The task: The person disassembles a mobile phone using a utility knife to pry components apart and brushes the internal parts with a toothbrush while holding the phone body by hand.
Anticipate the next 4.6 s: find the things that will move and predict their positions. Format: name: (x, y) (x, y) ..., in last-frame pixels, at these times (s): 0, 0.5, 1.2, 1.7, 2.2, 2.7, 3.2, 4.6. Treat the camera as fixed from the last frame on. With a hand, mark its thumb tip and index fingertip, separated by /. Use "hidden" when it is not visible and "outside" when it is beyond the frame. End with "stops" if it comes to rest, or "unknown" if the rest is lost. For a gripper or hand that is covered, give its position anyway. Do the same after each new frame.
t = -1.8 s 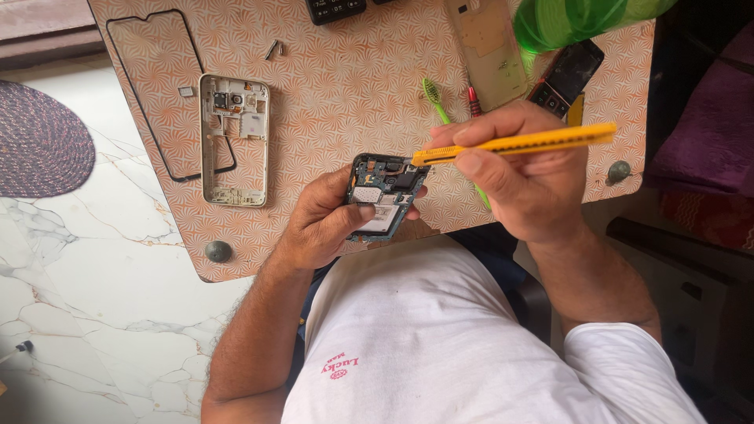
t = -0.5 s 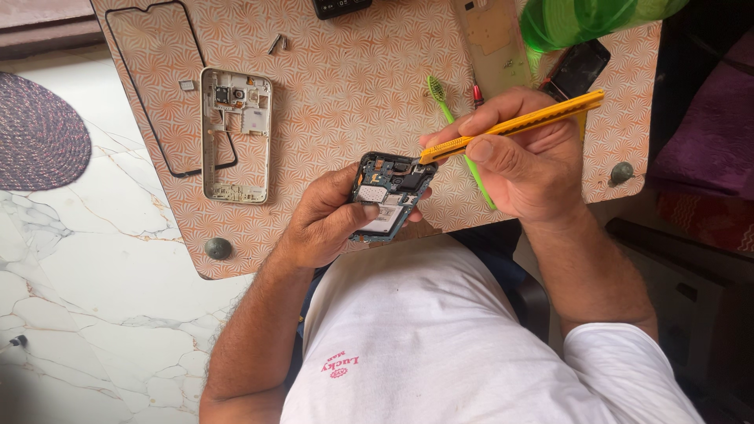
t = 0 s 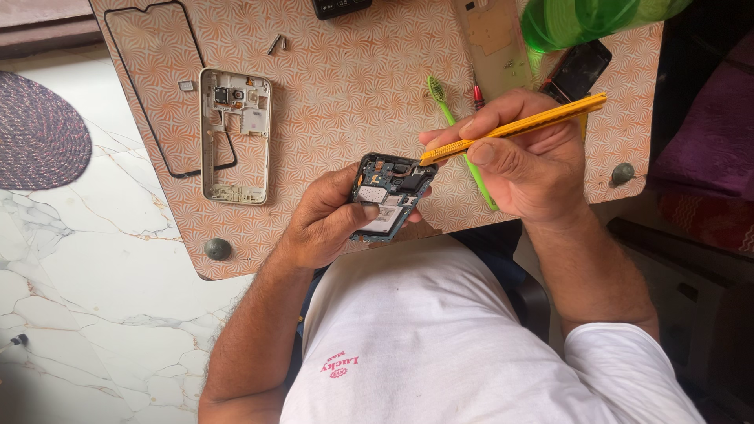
yellow utility knife: (514, 128) (518, 129) (498, 184) (481, 184) (507, 131) (506, 117) (517, 130) (511, 161)
left hand: (375, 208)/(404, 176) (375, 210)/(404, 175) (371, 206)/(398, 165) (371, 201)/(396, 162) (369, 205)/(400, 166) (381, 207)/(410, 174) (375, 210)/(408, 172) (370, 201)/(396, 159)
right hand: (480, 148)/(475, 138) (479, 145)/(479, 131) (452, 176)/(459, 157) (442, 173)/(451, 160) (465, 141)/(469, 130) (478, 132)/(478, 128) (486, 139)/(485, 133) (464, 157)/(481, 136)

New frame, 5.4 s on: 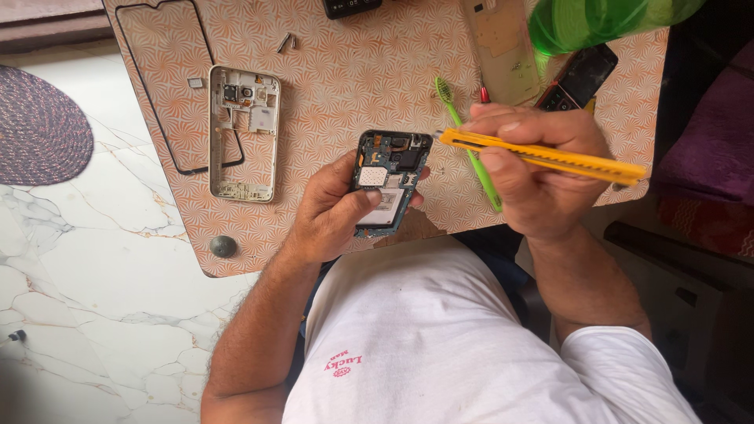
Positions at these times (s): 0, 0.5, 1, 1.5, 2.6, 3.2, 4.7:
opened smartphone with exposed circuit board: (388, 183) (392, 189) (393, 190) (349, 143) (342, 138) (346, 141) (349, 144)
yellow utility knife: (540, 155) (544, 165) (482, 168) (443, 183) (398, 234) (397, 229) (407, 228)
left hand: (377, 198)/(400, 154) (378, 205)/(406, 163) (378, 204)/(405, 163) (351, 165)/(350, 118) (345, 151)/(339, 104) (346, 161)/(349, 111) (354, 154)/(355, 111)
right hand: (494, 148)/(517, 127) (489, 146)/(479, 142) (424, 162)/(430, 147) (396, 176)/(415, 162) (379, 203)/(368, 188) (380, 200)/(378, 192) (391, 215)/(390, 197)

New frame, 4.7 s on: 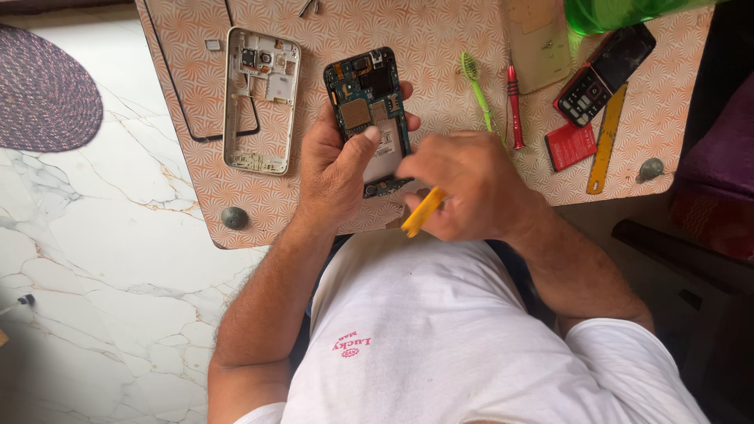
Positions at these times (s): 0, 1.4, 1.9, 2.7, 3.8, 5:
opened smartphone with exposed circuit board: (370, 120) (388, 120) (415, 122) (427, 134) (416, 143) (396, 192)
yellow utility knife: (425, 208) (438, 135) (480, 114) (484, 117) (470, 108) (580, 117)
left hand: (376, 130)/(378, 86) (396, 148)/(402, 88) (409, 165)/(405, 79) (416, 166)/(414, 98) (414, 160)/(407, 115) (353, 200)/(413, 173)
right hand: (409, 195)/(411, 175) (412, 139)/(425, 120) (453, 148)/(433, 100) (441, 149)/(447, 90) (433, 146)/(439, 86) (539, 141)/(551, 106)

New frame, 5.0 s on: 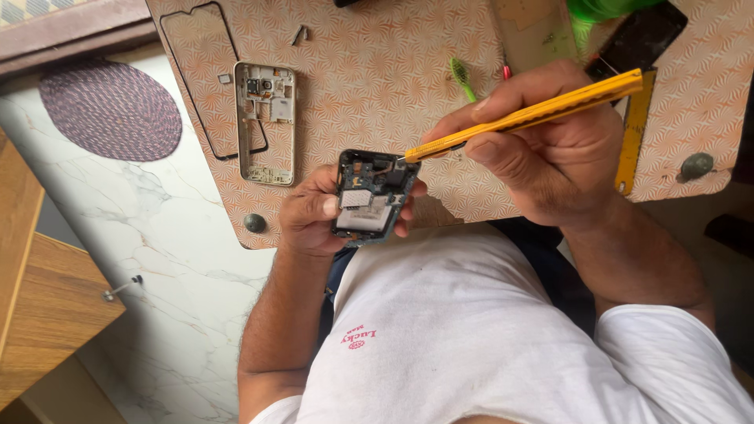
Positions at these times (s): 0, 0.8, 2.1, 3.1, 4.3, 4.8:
yellow utility knife: (523, 117) (491, 162) (475, 154) (483, 121) (489, 152) (492, 144)
left hand: (328, 206)/(392, 176) (331, 205)/(400, 169) (346, 201)/(400, 164) (340, 200)/(399, 152) (338, 195)/(388, 145) (338, 193)/(391, 144)
right hand: (482, 144)/(491, 107) (451, 175)/(460, 143) (428, 159)/(435, 134) (447, 141)/(453, 124) (446, 158)/(456, 140) (439, 153)/(460, 136)

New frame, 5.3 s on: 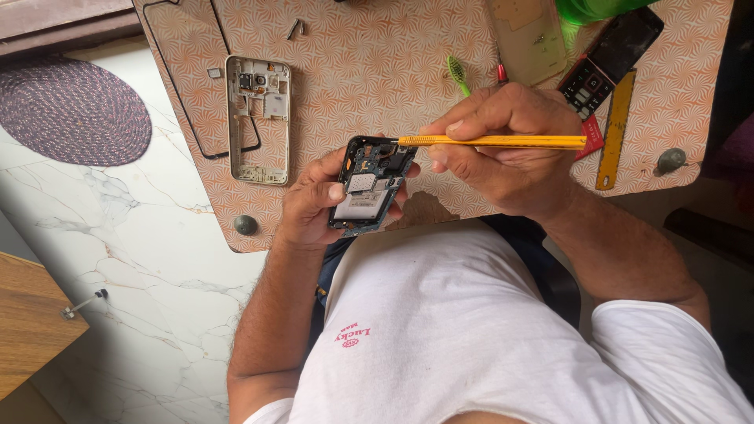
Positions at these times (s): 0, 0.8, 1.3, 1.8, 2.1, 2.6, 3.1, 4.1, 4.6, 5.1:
yellow utility knife: (492, 141) (488, 145) (491, 118) (495, 130) (492, 136) (487, 152) (491, 123) (497, 139) (481, 184) (488, 155)
left hand: (336, 190)/(387, 141) (337, 192)/(387, 150) (338, 196)/(391, 151) (336, 195)/(387, 147) (338, 194)/(384, 144) (338, 193)/(386, 148) (337, 199)/(390, 156) (333, 197)/(388, 155) (334, 194)/(384, 146) (335, 192)/(388, 152)
right hand: (438, 149)/(463, 131) (431, 152)/(459, 136) (450, 138)/(468, 120) (448, 144)/(469, 124) (441, 146)/(465, 128) (432, 155)/(459, 143) (448, 146)/(466, 123) (448, 148)/(469, 130) (431, 175)/(456, 162) (439, 153)/(463, 139)

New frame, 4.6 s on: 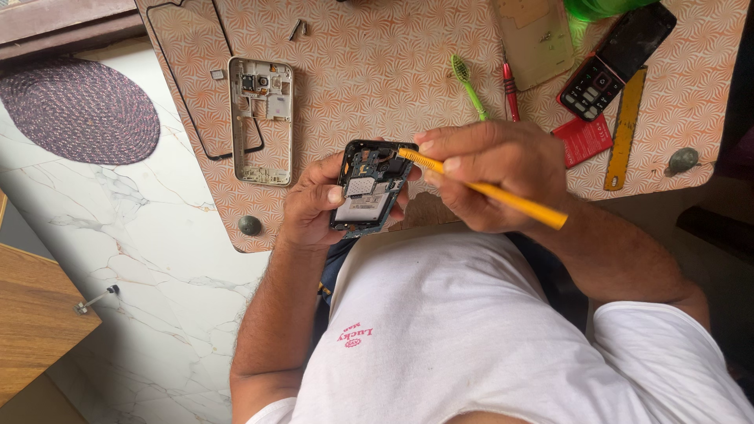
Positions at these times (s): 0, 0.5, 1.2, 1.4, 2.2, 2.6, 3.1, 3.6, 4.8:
opened smartphone with exposed circuit board: (372, 187) (373, 185) (373, 191) (374, 192) (374, 187) (373, 185) (375, 187) (377, 187) (355, 180)
yellow utility knife: (482, 186) (490, 156) (495, 126) (497, 126) (499, 143) (486, 176) (495, 131) (494, 120) (533, 152)
left hand: (335, 195)/(386, 146) (335, 193)/(390, 152) (335, 197)/(390, 155) (336, 198)/(393, 157) (336, 196)/(390, 151) (334, 192)/(385, 144) (336, 195)/(390, 152) (340, 195)/(392, 152) (320, 188)/(360, 138)
right hand: (431, 177)/(456, 164) (439, 155)/(464, 141) (451, 145)/(469, 125) (449, 144)/(470, 122) (446, 148)/(473, 132) (433, 167)/(462, 158) (447, 143)/(465, 127) (453, 140)/(469, 118) (481, 169)/(492, 153)

